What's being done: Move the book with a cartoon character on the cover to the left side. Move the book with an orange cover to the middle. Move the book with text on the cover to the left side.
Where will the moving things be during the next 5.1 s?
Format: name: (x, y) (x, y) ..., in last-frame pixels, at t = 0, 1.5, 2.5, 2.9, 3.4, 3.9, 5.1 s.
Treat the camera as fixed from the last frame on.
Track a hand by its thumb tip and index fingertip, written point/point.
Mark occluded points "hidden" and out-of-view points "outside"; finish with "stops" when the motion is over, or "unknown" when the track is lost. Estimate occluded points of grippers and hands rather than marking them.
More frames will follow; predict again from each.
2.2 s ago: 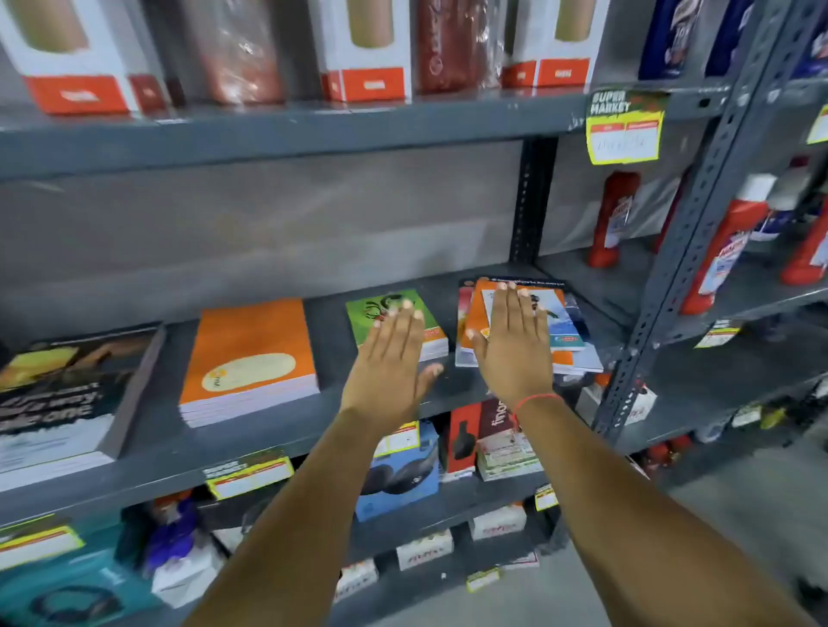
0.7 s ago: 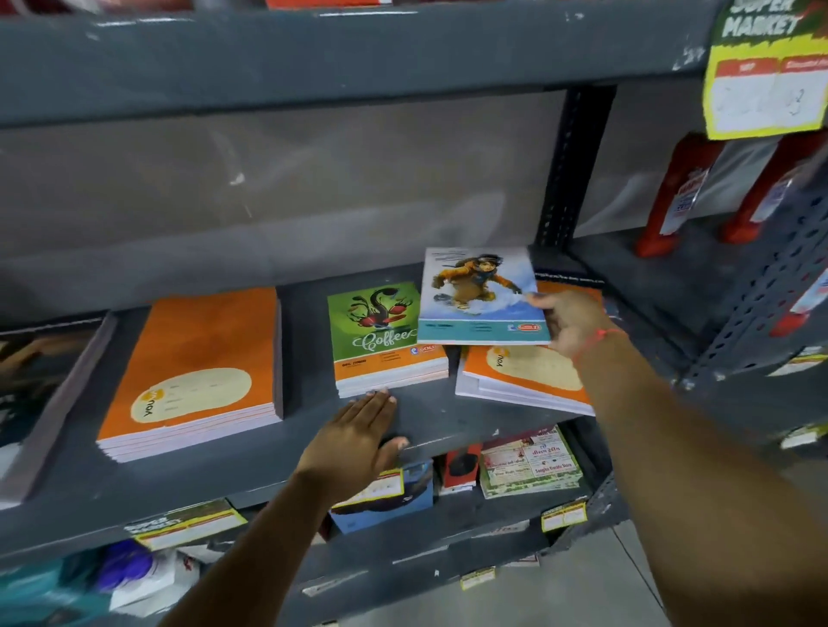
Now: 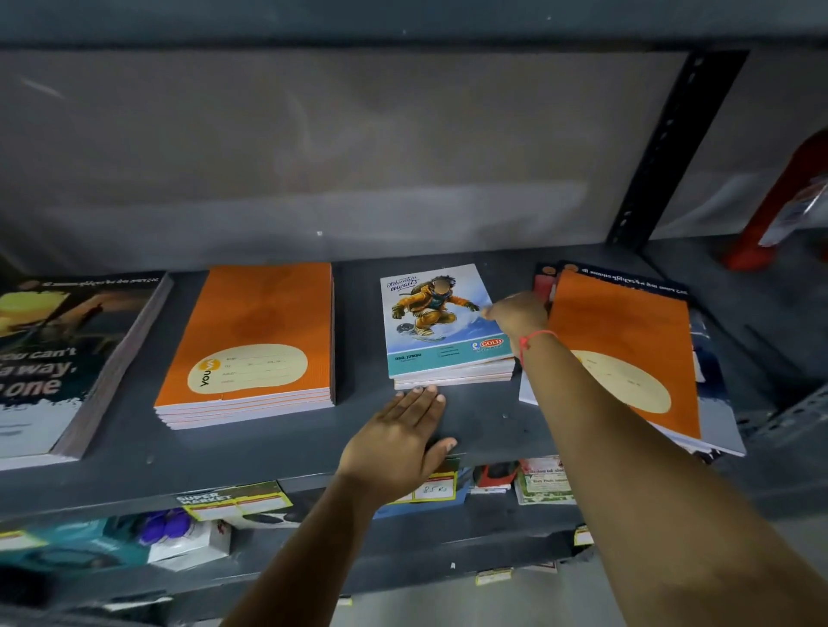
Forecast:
orange notebook with oval label: (626, 346) (646, 349) (318, 303) (242, 325) (245, 334) (258, 333) (258, 333)
"Present is a gift, open it" book: (705, 375) (705, 375) (705, 375) (705, 375) (705, 375) (705, 375) (621, 305)
left hand: (451, 437)/(444, 384) (563, 351)/(551, 354) (245, 352)/(239, 332) (174, 366)/(180, 351) (172, 354)/(171, 368) (510, 355)/(508, 375) (498, 340)/(501, 331)
right hand: (482, 307)/(495, 311) (695, 385)/(691, 386) (382, 316)/(390, 310) (312, 327)/(324, 328) (322, 325)/(340, 317) (625, 349)/(629, 344) (656, 339)/(674, 341)

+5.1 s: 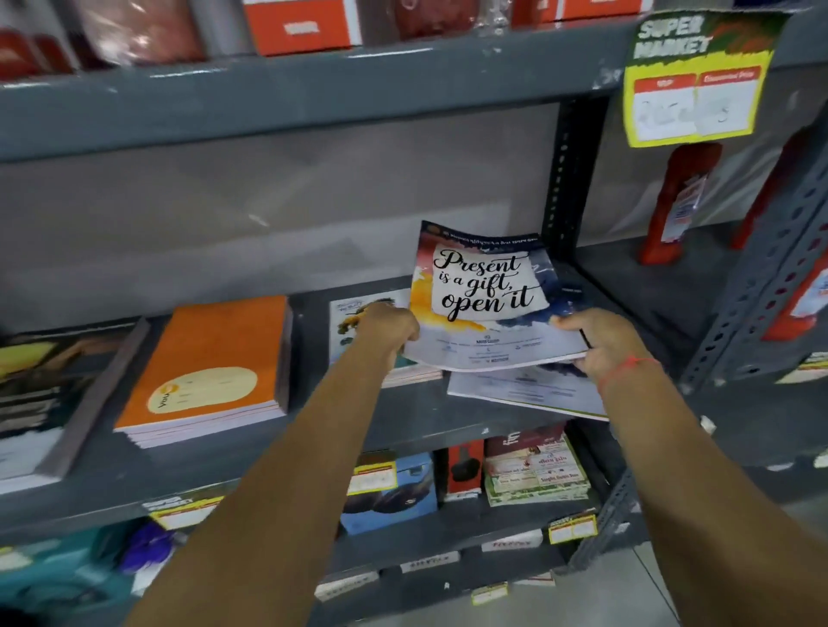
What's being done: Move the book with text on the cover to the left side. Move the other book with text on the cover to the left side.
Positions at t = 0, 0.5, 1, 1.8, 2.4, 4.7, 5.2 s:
"Present is a gift, open it" book: (486, 296) (160, 338) (44, 385) (65, 391) (65, 391) hidden hidden
"Present is a gift, open it" book: (524, 380) (524, 380) (524, 380) (524, 380) (524, 380) outside outside
left hand: (412, 340)/(407, 330) outside outside outside (417, 359)/(409, 373) outside outside
right hand: (544, 326)/(554, 325) (142, 372)/(151, 358) (14, 421)/(42, 406) (88, 378)/(90, 373) (513, 359)/(517, 358) (30, 454)/(32, 451) (16, 493)/(64, 435)

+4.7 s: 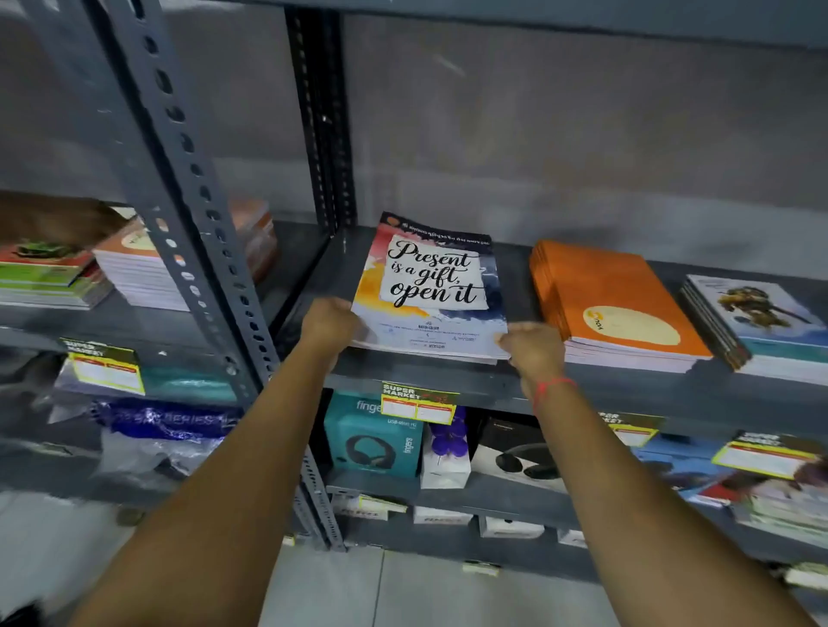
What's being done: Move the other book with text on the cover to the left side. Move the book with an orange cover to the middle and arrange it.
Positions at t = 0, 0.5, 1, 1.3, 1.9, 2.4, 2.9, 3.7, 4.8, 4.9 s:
left hand: (361, 328)/(364, 322) (361, 347)/(346, 310) (359, 343)/(347, 314) (358, 336)/(343, 307) (358, 334)/(344, 308) (355, 331)/(343, 307) (355, 331)/(343, 309) (343, 299)/(340, 306) (579, 336)/(557, 312) (578, 336)/(557, 313)
right hand: (496, 334)/(494, 332) (487, 363)/(500, 327) (483, 359)/(499, 322) (484, 354)/(499, 322) (483, 351)/(499, 318) (483, 352)/(499, 322) (483, 350)/(499, 322) (493, 352)/(501, 330) (678, 358)/(685, 329) (677, 357)/(683, 328)

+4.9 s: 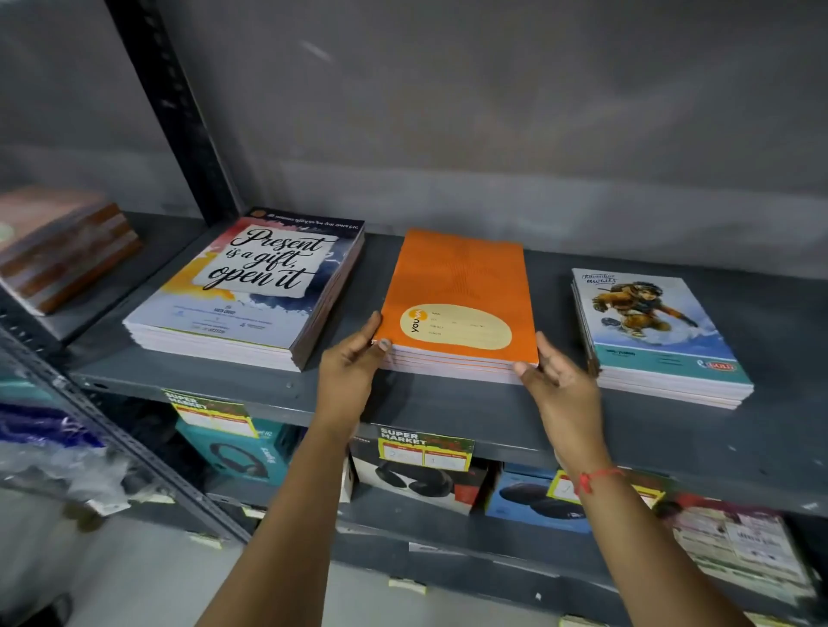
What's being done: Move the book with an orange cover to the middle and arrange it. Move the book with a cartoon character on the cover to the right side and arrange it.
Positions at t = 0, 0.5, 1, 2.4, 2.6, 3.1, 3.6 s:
small blue book with cartoon snowboarder: (653, 323) (653, 323) (653, 323) (653, 323) (623, 324) (617, 323) (617, 321)
left hand: (387, 340)/(376, 313) (386, 341)/(375, 315) (388, 344)/(377, 318) (612, 360)/(590, 327) (620, 366)/(582, 329) (619, 372)/(589, 332) (617, 371)/(598, 337)
right hand: (512, 367)/(535, 332) (514, 361)/(528, 327) (519, 359)/(530, 330) (746, 398)/(774, 369) (717, 397)/(732, 359) (728, 387)/(729, 356) (731, 392)/(732, 361)

